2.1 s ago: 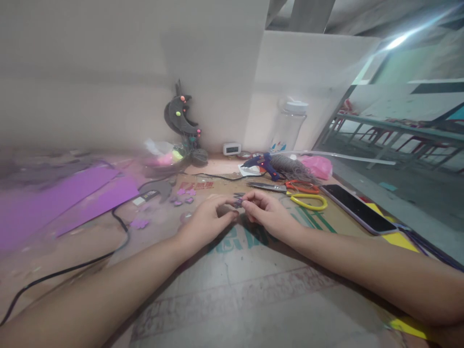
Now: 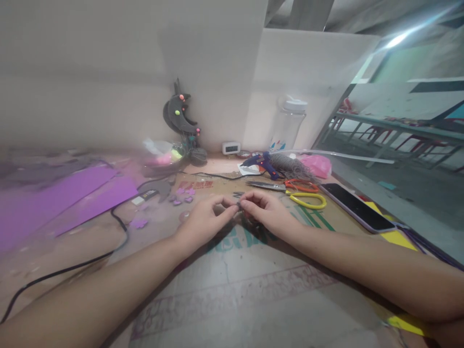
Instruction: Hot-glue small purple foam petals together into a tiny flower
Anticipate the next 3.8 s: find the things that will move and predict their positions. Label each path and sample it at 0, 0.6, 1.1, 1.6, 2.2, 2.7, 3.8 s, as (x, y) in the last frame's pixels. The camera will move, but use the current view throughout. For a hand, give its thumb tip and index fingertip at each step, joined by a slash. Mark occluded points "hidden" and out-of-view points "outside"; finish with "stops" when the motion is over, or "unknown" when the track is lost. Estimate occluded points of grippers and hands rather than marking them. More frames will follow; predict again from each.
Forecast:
small dark thread snips: (238, 194) (238, 194) (238, 194) (245, 195) (256, 183) (246, 197) (247, 202)
left hand: (238, 207)/(237, 214) (237, 208)/(237, 214) (235, 204)/(233, 210) (232, 201)/(232, 204) (233, 202)/(232, 205) (234, 205)/(236, 208) (238, 208)/(238, 214)
right hand: (240, 202)/(242, 206) (246, 194)/(241, 205) (248, 195)/(248, 201) (251, 199)/(245, 192) (262, 183)/(255, 182) (251, 205)/(245, 193) (250, 208)/(245, 199)

